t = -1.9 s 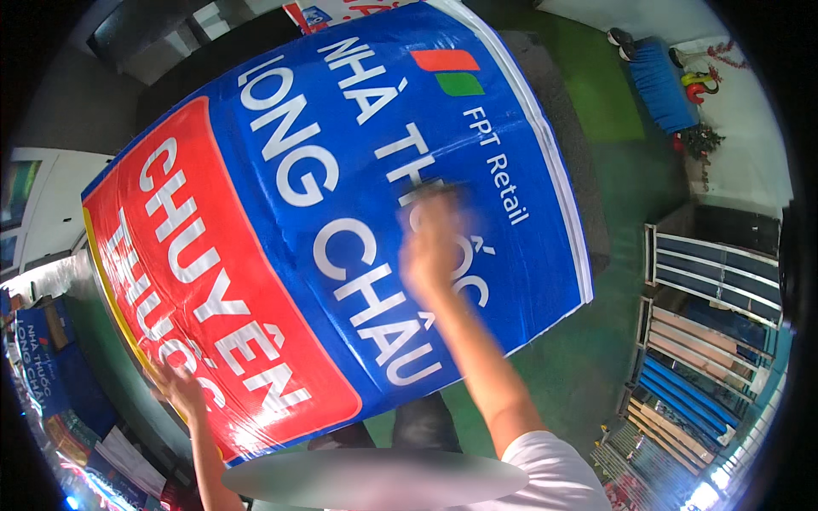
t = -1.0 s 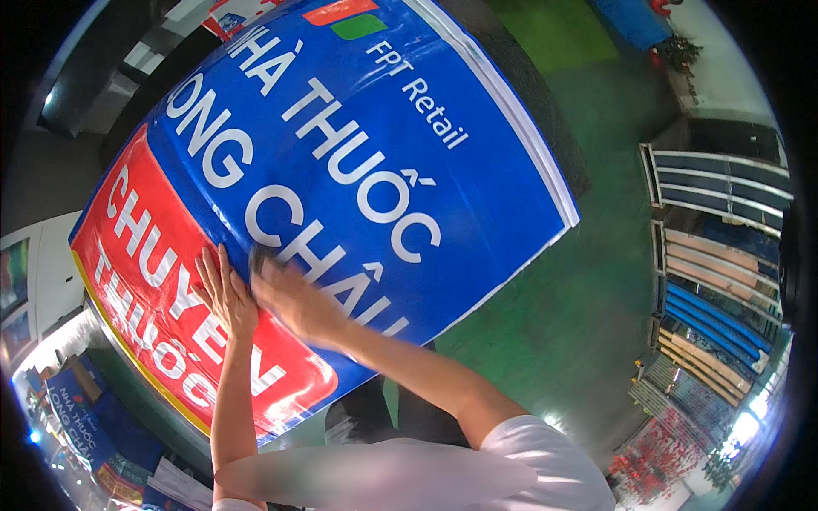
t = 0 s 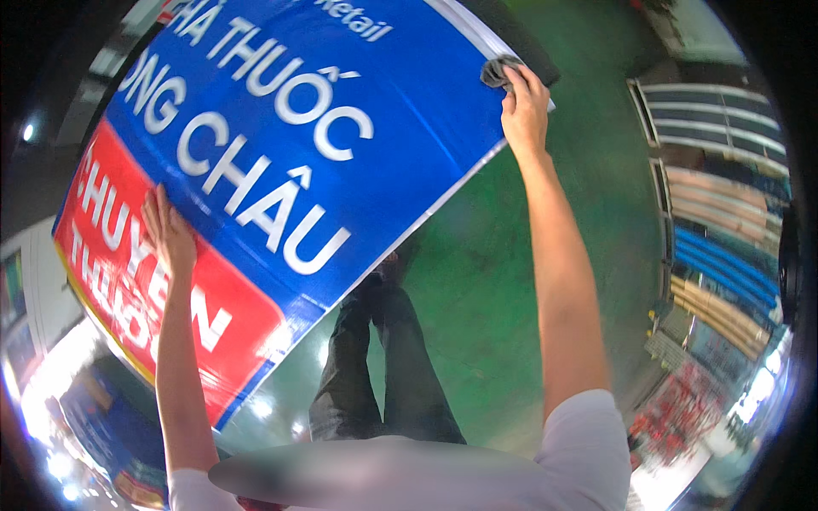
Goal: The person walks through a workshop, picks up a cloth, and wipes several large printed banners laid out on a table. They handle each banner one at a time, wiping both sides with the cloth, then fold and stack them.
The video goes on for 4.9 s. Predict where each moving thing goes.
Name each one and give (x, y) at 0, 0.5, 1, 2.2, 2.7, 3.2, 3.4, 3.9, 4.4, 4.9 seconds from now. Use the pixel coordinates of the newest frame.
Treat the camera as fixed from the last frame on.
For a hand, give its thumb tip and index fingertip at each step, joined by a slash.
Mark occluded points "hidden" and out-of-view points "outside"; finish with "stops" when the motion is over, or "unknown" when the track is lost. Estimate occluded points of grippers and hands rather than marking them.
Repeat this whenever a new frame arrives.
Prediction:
large blue, red and yellow printed banner: (249, 166) (216, 208) (215, 214) (186, 205) (196, 205) stops
gray wiping cloth: (501, 73) (219, 281) (288, 313) (132, 322) (105, 283) (194, 401) (183, 407) (275, 265) (183, 371) (378, 42)
left hand: (174, 204)/(160, 182) (214, 352)/(192, 343) (217, 346)/(194, 337) (192, 374)/(172, 372) (207, 392)/(186, 386) (138, 362)/(130, 344) (147, 346)/(139, 330) (154, 347)/(136, 335) (153, 351)/(137, 338) (159, 360)/(143, 345)
right hand: (509, 94)/(510, 65) (251, 283)/(221, 286) (312, 323)/(290, 327) (152, 327)/(135, 324) (113, 292)/(101, 284) (214, 404)/(202, 407) (181, 401)/(171, 405) (302, 283)/(277, 268) (209, 377)/(191, 377) (364, 48)/(377, 24)

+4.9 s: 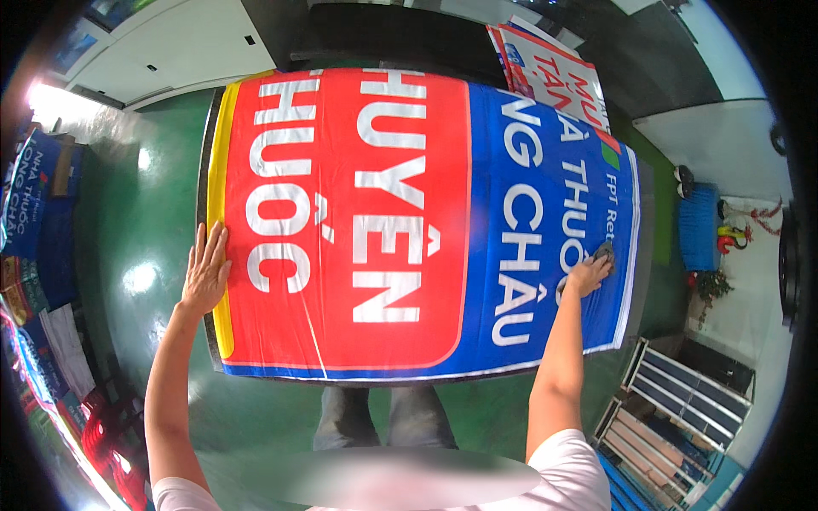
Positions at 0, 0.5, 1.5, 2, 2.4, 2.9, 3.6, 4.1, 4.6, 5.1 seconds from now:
large blue, red and yellow printed banner: (428, 217) (428, 217) (431, 200) (497, 232) (714, 263) (616, 279) (571, 285) outside outside outside
gray wiping cloth: (601, 259) (231, 204) (537, 312) (571, 325) (721, 347) hidden hidden hidden hidden hidden
left hand: (227, 262)/(223, 229) (223, 263)/(221, 230) (199, 307)/(203, 297) unknown
right hand: (594, 256)/(607, 249) (256, 227)/(235, 214) (552, 290)/(547, 307) (592, 303)/(580, 305) (745, 342)/(743, 327) unknown

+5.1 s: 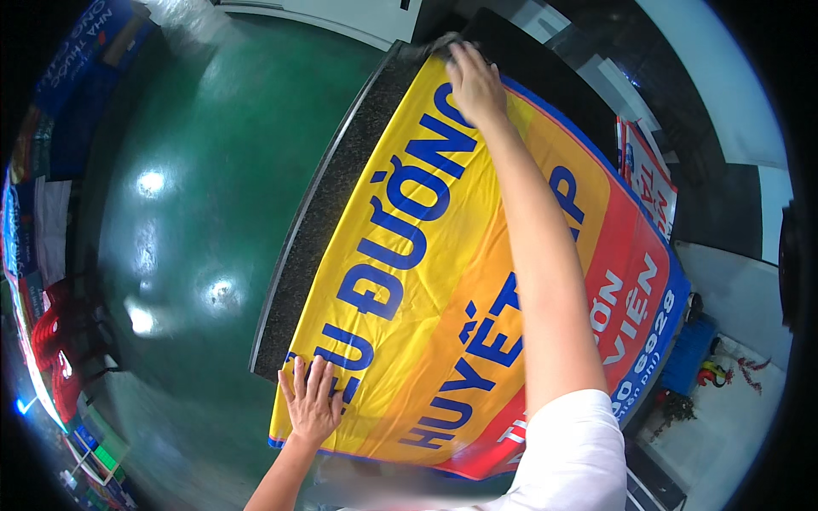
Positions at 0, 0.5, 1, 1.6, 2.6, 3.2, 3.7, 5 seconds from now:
gray wiping cloth: (444, 49) (370, 171) (642, 255) (621, 254) (622, 258) (653, 217) (622, 259) (702, 295)
left hand: (335, 394)/(327, 364) (349, 271)/(345, 227) unknown
right hand: (446, 68)/(443, 50) (355, 207)/(356, 177) (628, 237)/(639, 237) (601, 262)/(615, 250) (614, 274)/(622, 256) (647, 215)/(649, 209) (612, 286)/(616, 260) (720, 287)/(712, 278)

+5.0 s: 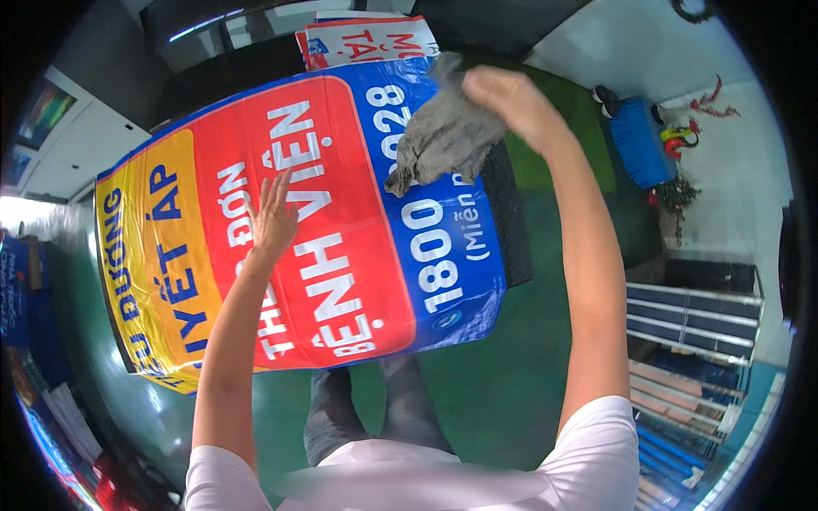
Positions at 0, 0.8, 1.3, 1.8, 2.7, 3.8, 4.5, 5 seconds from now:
large blue, red and yellow printed banner: (288, 224) (288, 224) (288, 224) (288, 224) (288, 224) (279, 241) (249, 242) (236, 233)
gray wiping cloth: (444, 134) (440, 157) (388, 97) (445, 227) (344, 290) (429, 201) (301, 243) (292, 213)
left hand: (294, 205)/(289, 171) (286, 222)/(280, 195) (286, 216)/(280, 190) (291, 206)/(286, 180) (298, 197)/(288, 172) (132, 318)/(125, 320) (122, 300)/(124, 301) (98, 256)/(101, 256)
right hand: (466, 92)/(455, 89) (447, 196)/(432, 173) (381, 106)/(377, 86) (459, 233)/(458, 213) (317, 324)/(315, 295) (421, 203)/(422, 182) (299, 256)/(302, 234) (286, 221)/(290, 202)

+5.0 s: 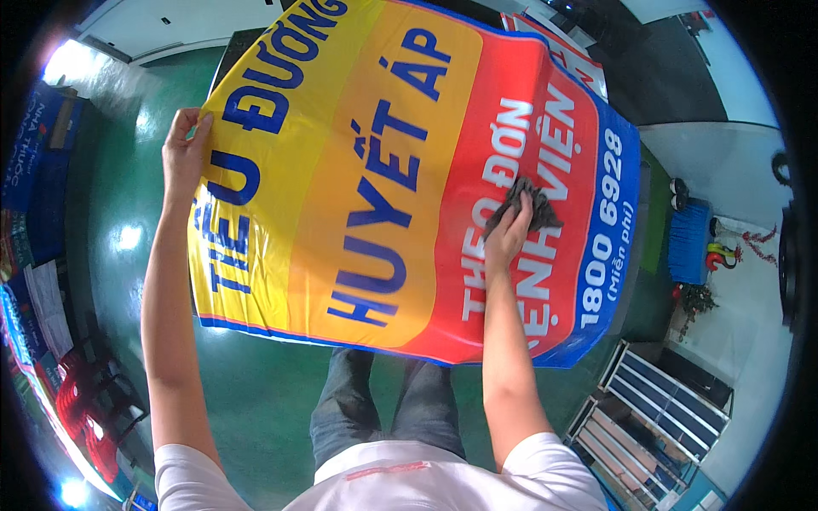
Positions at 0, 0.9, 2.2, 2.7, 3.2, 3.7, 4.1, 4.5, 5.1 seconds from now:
large blue, red and yellow printed banner: (435, 185) (432, 201) (441, 205) (429, 181) (431, 207) (401, 212) (383, 237) (415, 232) (428, 219)
gray wiping cloth: (524, 208) (237, 295) (560, 192) (576, 189) (336, 299) (218, 335) (193, 272) (258, 348) (317, 370)
left hand: (208, 119)/(209, 121) (215, 251)/(214, 251) (140, 129)/(140, 113) (168, 131)/(165, 134) (215, 312)/(200, 306) (226, 324)/(209, 313) (225, 324)/(215, 310) (194, 326)/(201, 305) (393, 367)/(413, 341)
right hand: (514, 211)/(525, 196) (272, 292)/(247, 285) (542, 211)/(549, 191) (557, 195)/(566, 179) (358, 307)/(338, 303) (242, 324)/(216, 319) (226, 274)/(202, 265) (309, 346)/(293, 355) (342, 344)/(328, 353)

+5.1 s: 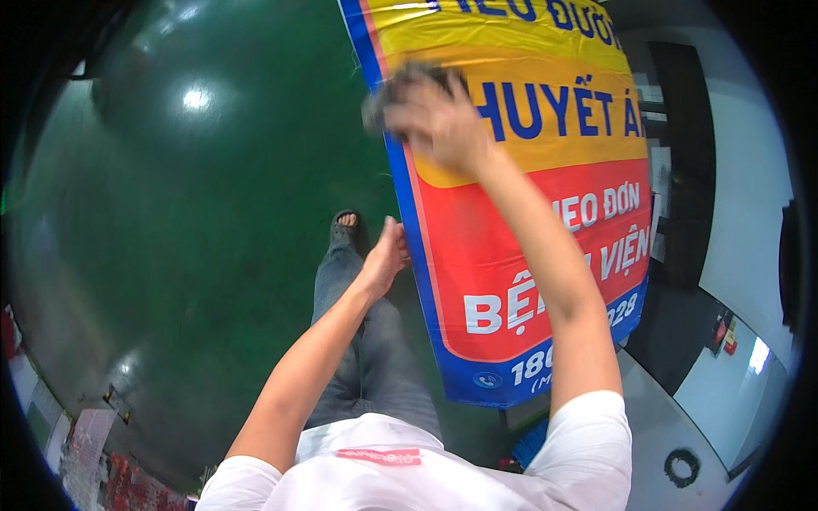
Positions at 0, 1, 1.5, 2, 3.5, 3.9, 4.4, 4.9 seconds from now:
large blue, red and yellow printed banner: (537, 172) (542, 220) (535, 296) (538, 306) (566, 299) (580, 288) (554, 237) (552, 233)
gray wiping cloth: (412, 100) (420, 233) (496, 371) (487, 388) (555, 401) stops
left hand: (394, 220)/(422, 228) (448, 372)/(446, 349) (444, 389)/(453, 375) (431, 394)/(438, 380) (469, 429)/(458, 420) (424, 383)/(423, 381) (422, 329)/(420, 325) (414, 298)/(421, 294)
right hand: (416, 134)/(402, 120) (437, 258)/(423, 254) (504, 375)/(496, 371) (498, 387)/(492, 384) (571, 362)/(565, 353) (595, 372)/(588, 364) (535, 350)/(533, 355) (534, 353)/(526, 361)

